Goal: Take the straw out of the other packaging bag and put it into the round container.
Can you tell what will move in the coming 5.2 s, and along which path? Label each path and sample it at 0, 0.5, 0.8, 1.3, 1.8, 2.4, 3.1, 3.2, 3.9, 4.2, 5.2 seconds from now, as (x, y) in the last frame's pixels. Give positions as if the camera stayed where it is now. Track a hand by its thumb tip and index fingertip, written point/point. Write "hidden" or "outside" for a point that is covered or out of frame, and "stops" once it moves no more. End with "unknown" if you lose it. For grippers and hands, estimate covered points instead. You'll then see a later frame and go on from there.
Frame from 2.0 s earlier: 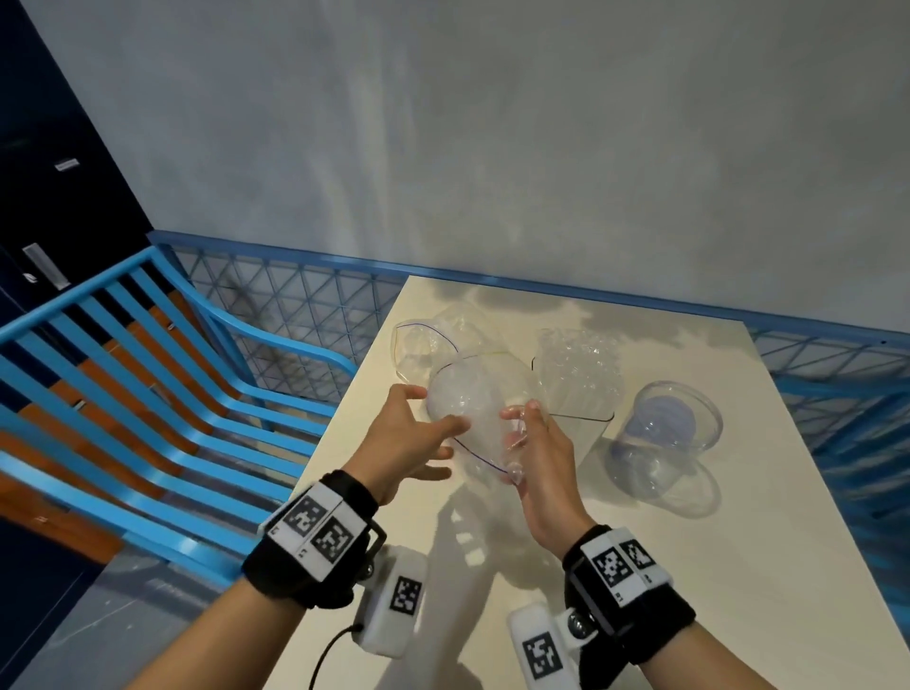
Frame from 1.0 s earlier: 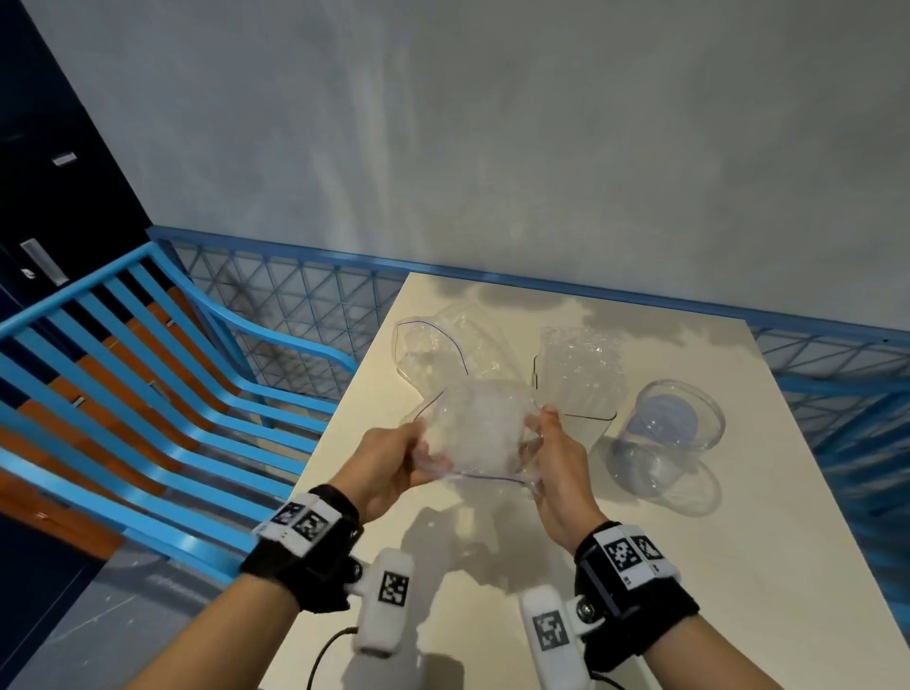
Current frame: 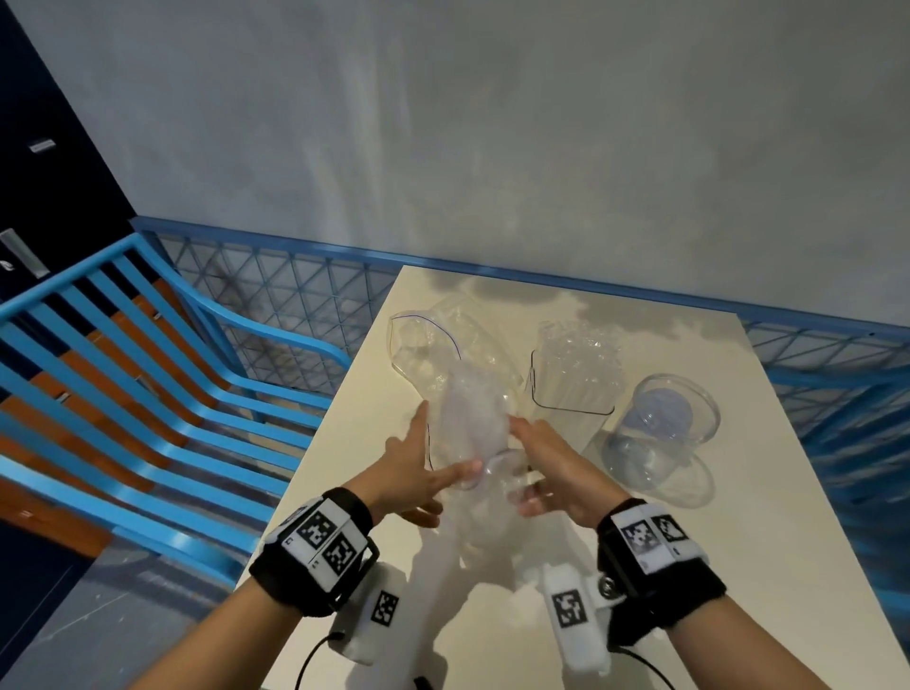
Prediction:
clear zip bag of white straws: (476, 462) (479, 474) (476, 474) (464, 462) (484, 482) (558, 485) (614, 486) (614, 483) (609, 486) (629, 502) (654, 499)
bundle of white wrapped straws: hidden hidden hidden hidden (517, 418) (658, 424) outside outside outside stops
left hand: (487, 465)/(438, 395) (459, 514)/(415, 398) (482, 508)/(469, 437) (476, 482)/(469, 434) (488, 479)/(473, 423) (552, 495)/(527, 437) (618, 502)/(575, 445) (618, 500)/(576, 446) (617, 501)/(581, 455) (619, 511)/(592, 471) (655, 506)/(625, 463)
right hand: (503, 416)/(505, 438) (536, 495)/(505, 440) (519, 474)/(506, 454) (472, 442)/(491, 415) (487, 434)/(492, 439) (571, 424)/(569, 427) (880, 178)/(872, 181) (842, 210)/(835, 209) (771, 327)/(759, 317) (650, 492)/(636, 422) (691, 419)/(685, 413)

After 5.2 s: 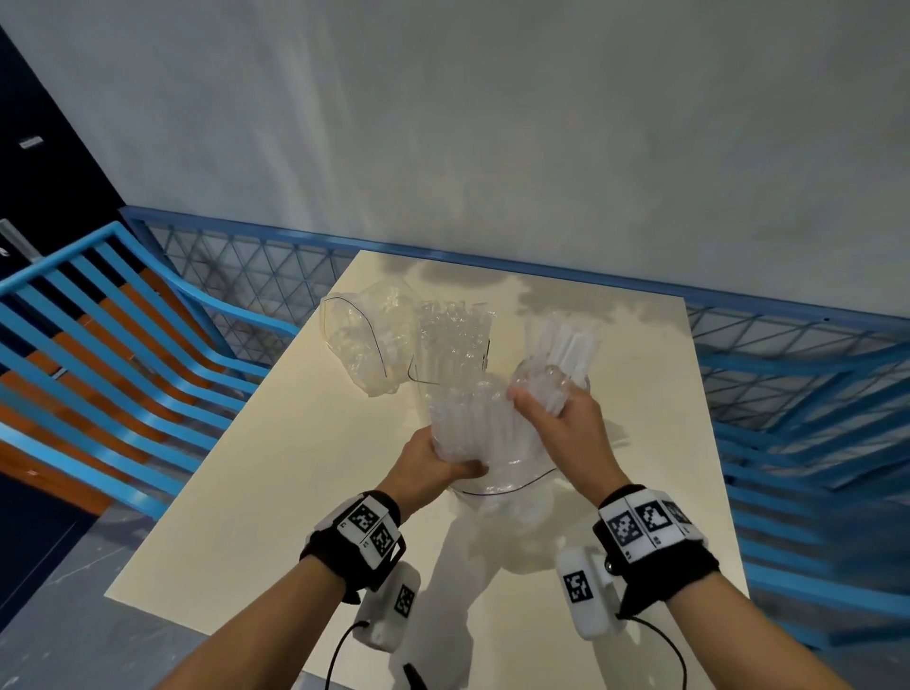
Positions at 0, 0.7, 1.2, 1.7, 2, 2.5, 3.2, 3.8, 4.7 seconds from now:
clear zip bag of white straws: (498, 467) (509, 456) (510, 458) (505, 457) (500, 461) (500, 462) (488, 459) (482, 477) (483, 462)
bundle of white wrapped straws: (537, 405) (562, 375) (571, 354) (598, 316) (558, 360) (558, 360) (561, 376) (565, 369) hidden
bundle of white wrapped straws: hidden hidden hidden hidden hidden hidden hidden (483, 431) (633, 291)
left hand: (490, 472)/(482, 434) (491, 446)/(482, 407) (486, 443)/(479, 417) (483, 452)/(476, 427) (482, 455)/(474, 429) (480, 459)/(472, 432) (473, 458)/(462, 430) (474, 466)/(472, 437) (463, 456)/(459, 435)
right hand: (512, 391)/(514, 386) (547, 312)/(552, 304) (556, 310)/(553, 309) (579, 266)/(584, 267) (567, 294)/(594, 252) (534, 367)/(591, 294) (546, 323)/(567, 335) (460, 456)/(467, 407) (657, 208)/(659, 207)

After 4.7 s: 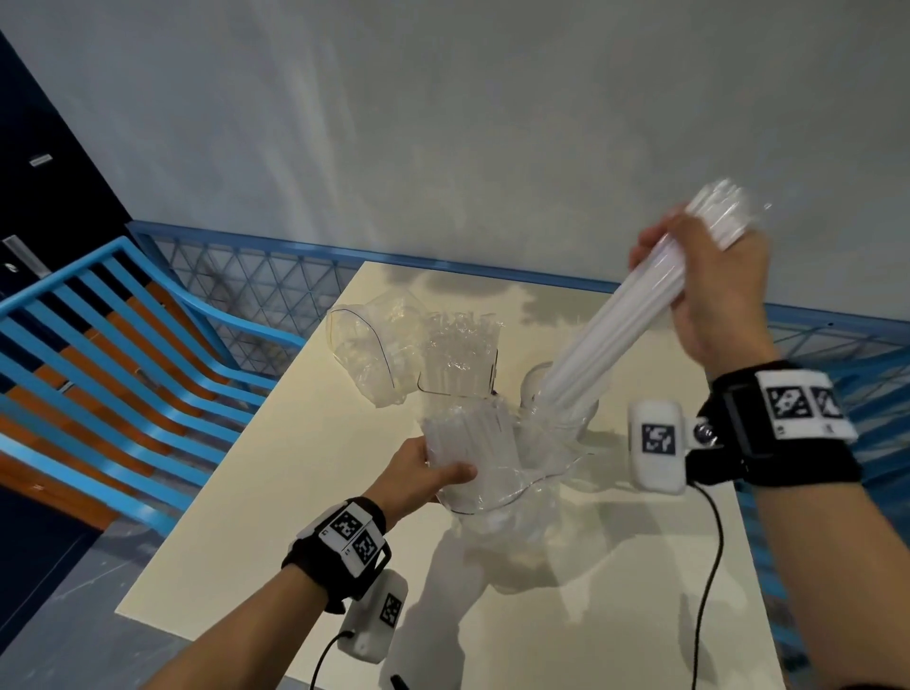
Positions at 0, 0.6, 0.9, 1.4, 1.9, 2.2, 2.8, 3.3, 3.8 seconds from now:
clear zip bag of white straws: (495, 472) (493, 469) (493, 468) (415, 494) (403, 492) (417, 487) (459, 469) (471, 457) (467, 477)
bundle of white wrapped straws: (643, 302) (558, 370) (567, 374) (557, 382) hidden hidden hidden hidden hidden
bundle of white wrapped straws: hidden hidden hidden (384, 462) (360, 461) (375, 454) (428, 442) (441, 430) (461, 428)
single wrapped straw: hidden hidden hidden (476, 464) (456, 450) (490, 495) (622, 409) hidden hidden
left hand: (475, 467)/(470, 445) (476, 465)/(472, 442) (473, 468)/(466, 447) (390, 492)/(387, 469) (371, 487)/(369, 467) (383, 476)/(378, 453) (430, 465)/(429, 445) (446, 455)/(442, 431) (456, 478)/(474, 441)
right hand: (666, 220)/(667, 219) (546, 330)/(552, 315) (572, 312)/(563, 304) (517, 452)/(524, 472) (495, 513)/(491, 507) (534, 525)/(541, 512) (688, 394)/(680, 397) (564, 377)/(552, 357) (429, 447)/(455, 385)

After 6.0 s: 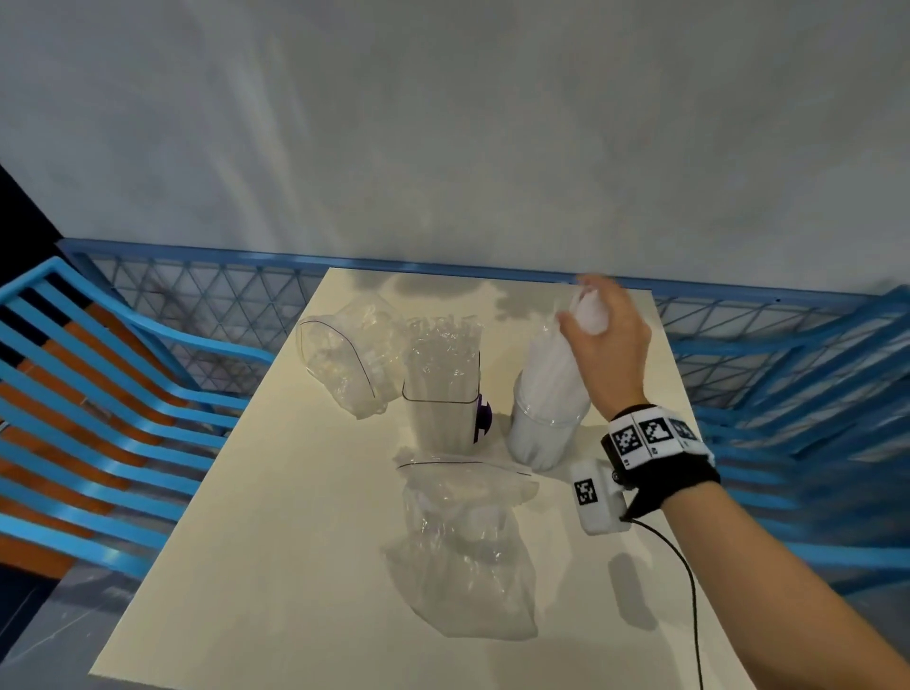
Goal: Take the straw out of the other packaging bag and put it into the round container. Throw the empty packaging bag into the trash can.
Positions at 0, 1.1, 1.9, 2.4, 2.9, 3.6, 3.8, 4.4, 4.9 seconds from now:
clear zip bag of white straws: (464, 543) (464, 543) (464, 543) (464, 543) (371, 494) (221, 415) (169, 390) (179, 435) (295, 441)
empty clear zip bag: (350, 359) (350, 359) (350, 359) (350, 359) (350, 359) (350, 359) (346, 345) (332, 412) (277, 385)

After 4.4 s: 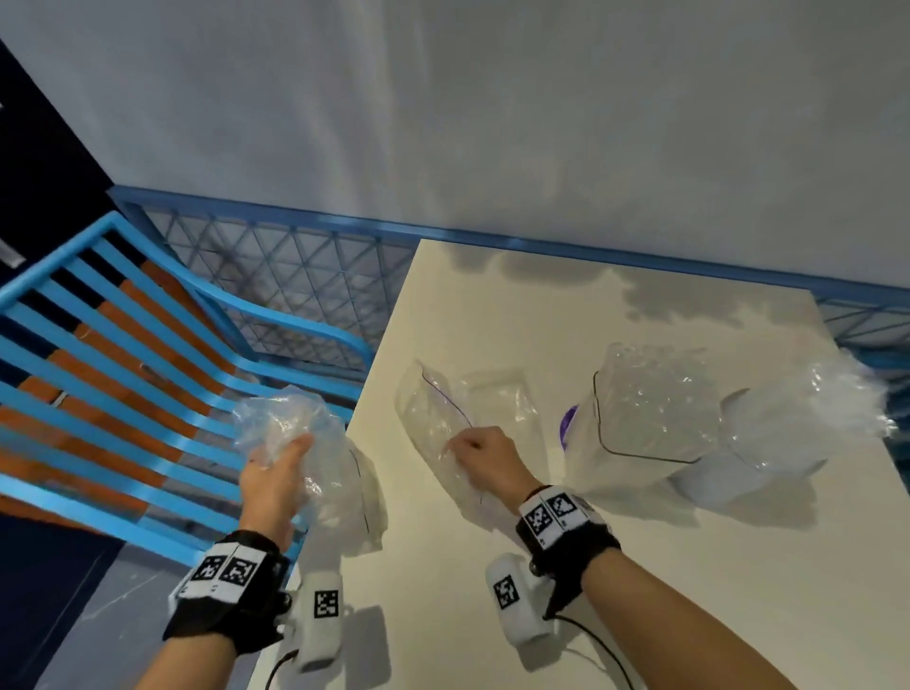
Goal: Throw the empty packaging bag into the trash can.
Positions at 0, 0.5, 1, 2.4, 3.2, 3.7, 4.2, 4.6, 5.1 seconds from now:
clear zip bag of white straws: (306, 462) (474, 499) (474, 524) (628, 581) outside hidden hidden hidden outside
empty clear zip bag: (466, 434) (427, 413) (469, 492) (619, 562) outside hidden hidden hidden outside
left hand: (310, 433)/(293, 432) (448, 497)/(462, 436) (463, 532)/(467, 487) (594, 406)/(576, 416) outside unknown
right hand: (457, 446)/(446, 462) (464, 461)/(464, 433) (490, 503)/(469, 491) (651, 573)/(660, 533) outside unknown

